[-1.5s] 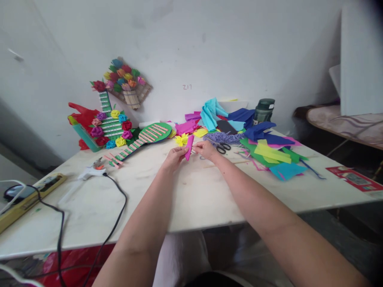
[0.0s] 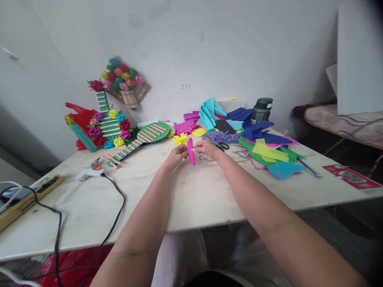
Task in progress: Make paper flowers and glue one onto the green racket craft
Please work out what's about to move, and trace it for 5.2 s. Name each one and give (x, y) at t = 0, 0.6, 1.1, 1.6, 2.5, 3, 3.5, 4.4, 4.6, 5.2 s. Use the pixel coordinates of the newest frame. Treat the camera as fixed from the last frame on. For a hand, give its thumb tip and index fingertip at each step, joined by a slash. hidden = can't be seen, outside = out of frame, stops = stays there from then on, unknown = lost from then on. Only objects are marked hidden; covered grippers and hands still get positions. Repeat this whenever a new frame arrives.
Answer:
folded magenta paper flower: (191, 151) (191, 152) (191, 151) (190, 151) (186, 152) (186, 153) (186, 153) (185, 154) stops
left hand: (189, 154)/(189, 152) (192, 153)/(188, 155) (188, 150)/(183, 153) (189, 152)/(185, 154) (185, 152)/(179, 155) stops
right hand: (191, 150)/(196, 152) (191, 151)/(196, 153) (191, 150)/(196, 151) (195, 147)/(195, 151) (190, 151)/(190, 154) (192, 152)/(189, 154) (191, 152)/(190, 155) (188, 152)/(186, 150) stops

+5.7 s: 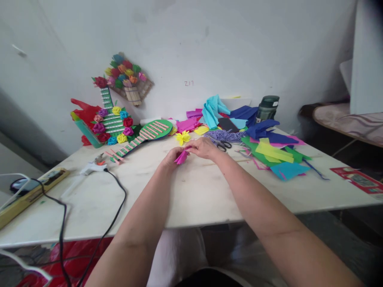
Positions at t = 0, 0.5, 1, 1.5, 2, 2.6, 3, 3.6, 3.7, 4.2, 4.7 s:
folded magenta paper flower: (182, 156) (181, 156) (181, 153) (185, 149) (187, 149) (187, 153) (188, 158) (191, 159) (191, 159) (199, 162) (198, 149)
left hand: (184, 150)/(188, 152) (184, 148)/(187, 149) (185, 149)/(188, 150) (186, 150)/(185, 153) (187, 151)/(187, 157) (187, 154)/(187, 158) (194, 154)/(189, 160) (196, 157)/(191, 161) (196, 158)/(191, 162) (200, 164)/(195, 168) (199, 152)/(195, 158)
right hand: (187, 150)/(184, 148) (187, 149)/(185, 147) (189, 147)/(186, 145) (189, 149)/(189, 153) (190, 148)/(193, 152) (190, 151)/(189, 153) (190, 148)/(189, 149) (194, 148)/(193, 149) (194, 149)/(193, 150) (197, 156)/(198, 156) (198, 153)/(204, 150)

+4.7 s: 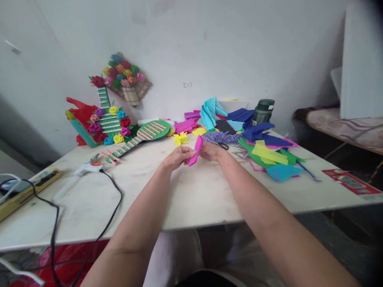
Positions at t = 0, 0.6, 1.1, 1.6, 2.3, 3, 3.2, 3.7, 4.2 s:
folded magenta paper flower: (196, 151) (184, 144) (191, 143) (190, 139) (186, 142) (191, 148) (191, 148) (188, 147) (187, 145)
left hand: (196, 154)/(193, 159) (185, 144)/(185, 148) (191, 144)/(189, 148) (190, 142)/(188, 145) (189, 142)/(185, 148) (191, 150)/(187, 153) (190, 148)/(187, 151) (189, 144)/(186, 147) (184, 143)/(181, 146)
right hand: (195, 154)/(201, 151) (194, 139)/(196, 142) (196, 134)/(201, 140) (194, 134)/(201, 140) (187, 141)/(193, 147) (191, 146)/(198, 147) (191, 145)/(198, 146) (187, 147)/(193, 148) (184, 147)/(188, 150)

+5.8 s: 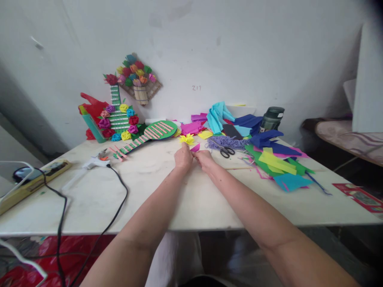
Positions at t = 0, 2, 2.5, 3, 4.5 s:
folded magenta paper flower: (195, 149) (202, 158) (202, 161) (205, 162) (199, 160)
left hand: (188, 148)/(188, 147) (196, 153)/(198, 154) (197, 156)/(198, 157) (199, 158)/(200, 160) (203, 154)/(196, 154)
right hand: (190, 151)/(198, 155) (197, 154)/(200, 153) unknown

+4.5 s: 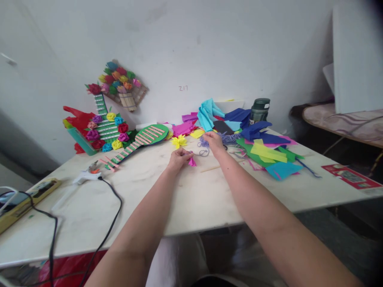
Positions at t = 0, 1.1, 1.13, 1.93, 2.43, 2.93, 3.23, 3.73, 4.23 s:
left hand: (194, 154)/(188, 155) (188, 149)/(183, 152) (188, 149)/(182, 152) (183, 145)/(180, 150) (183, 144)/(186, 146) (186, 146)/(188, 147) (187, 147)/(189, 148) (188, 148)/(189, 151) (192, 154)/(190, 157)

